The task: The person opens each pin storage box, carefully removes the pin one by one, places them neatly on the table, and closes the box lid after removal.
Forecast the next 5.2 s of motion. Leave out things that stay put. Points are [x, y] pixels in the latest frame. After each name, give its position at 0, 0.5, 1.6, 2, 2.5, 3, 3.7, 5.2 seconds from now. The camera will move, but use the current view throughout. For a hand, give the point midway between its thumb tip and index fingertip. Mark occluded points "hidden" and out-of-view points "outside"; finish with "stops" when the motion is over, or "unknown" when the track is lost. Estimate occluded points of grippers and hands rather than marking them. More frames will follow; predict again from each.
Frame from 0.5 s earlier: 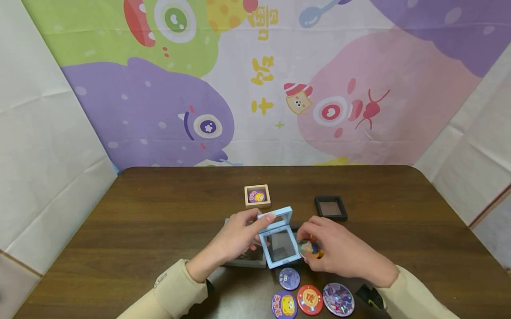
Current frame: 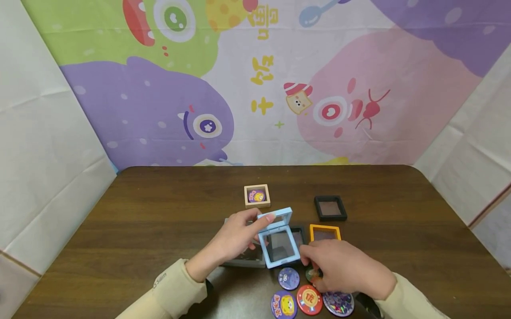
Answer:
light blue pin box: [278, 239] [277, 241] [278, 242] [279, 242] [283, 240] [282, 239] [286, 237] [293, 196]
left hand: [266, 220] [266, 221] [266, 222] [266, 221] [270, 232] [271, 236] [274, 240] [266, 209]
right hand: [305, 269] [302, 271] [291, 259] [289, 263] [288, 250] [287, 247] [290, 248] [299, 214]

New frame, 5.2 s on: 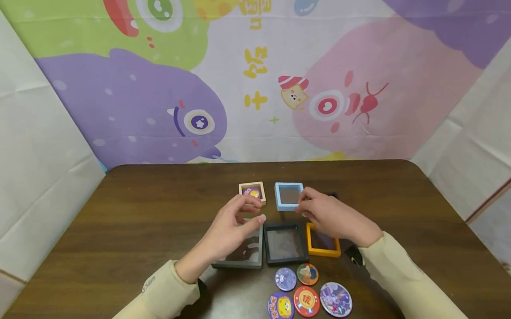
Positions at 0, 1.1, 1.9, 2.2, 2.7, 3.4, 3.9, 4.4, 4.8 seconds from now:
beige pin box: [252, 192] [252, 192] [252, 194] [258, 187] [270, 205] [285, 213] stops
purple pin with yellow cartoon face: [252, 193] [252, 193] [252, 194] [257, 187] [268, 204] [283, 212] stops
left hand: [261, 210] [245, 210] [247, 197] [252, 191] [259, 203] [269, 213] [269, 214] stops
right hand: [295, 213] [290, 221] [292, 224] [292, 225] [291, 222] [289, 205] [284, 210] [285, 205] [283, 206]

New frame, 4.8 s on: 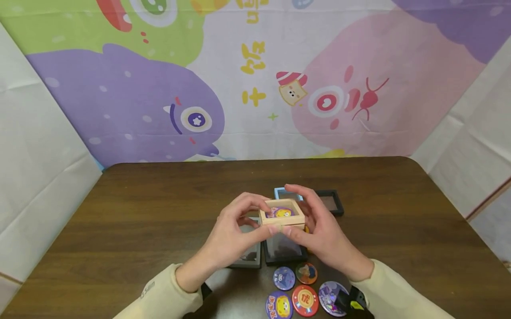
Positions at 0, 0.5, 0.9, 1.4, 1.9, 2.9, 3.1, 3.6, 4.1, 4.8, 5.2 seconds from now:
beige pin box: [282, 214] [277, 223] [270, 222] [270, 226] [273, 235] [271, 234] [271, 234] [271, 234] [280, 246] [289, 246] [290, 245]
purple pin with yellow cartoon face: [280, 214] [277, 222] [270, 226] [271, 231] [275, 243] [324, 270] [324, 271] [326, 268] stops
left hand: [269, 216] [264, 211] [256, 203] [256, 206] [260, 215] [259, 212] [258, 212] [260, 214] [269, 221] [274, 236] [275, 239]
right hand: [281, 205] [277, 209] [274, 214] [275, 221] [268, 242] [315, 268] [315, 266] [313, 257] [297, 245] [295, 246] [296, 249]

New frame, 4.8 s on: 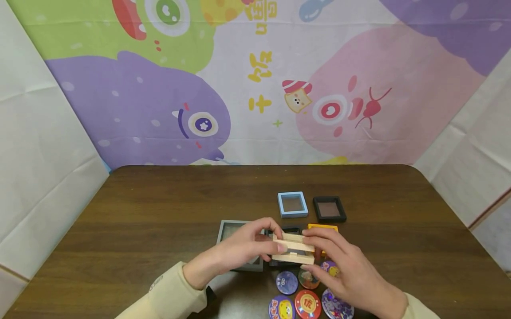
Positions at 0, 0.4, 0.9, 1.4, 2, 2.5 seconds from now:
beige pin box: [293, 249] [294, 248] [295, 248] [292, 246] [266, 207] [256, 202]
left hand: [278, 238] [280, 241] [281, 242] [279, 247] [257, 219] [248, 210]

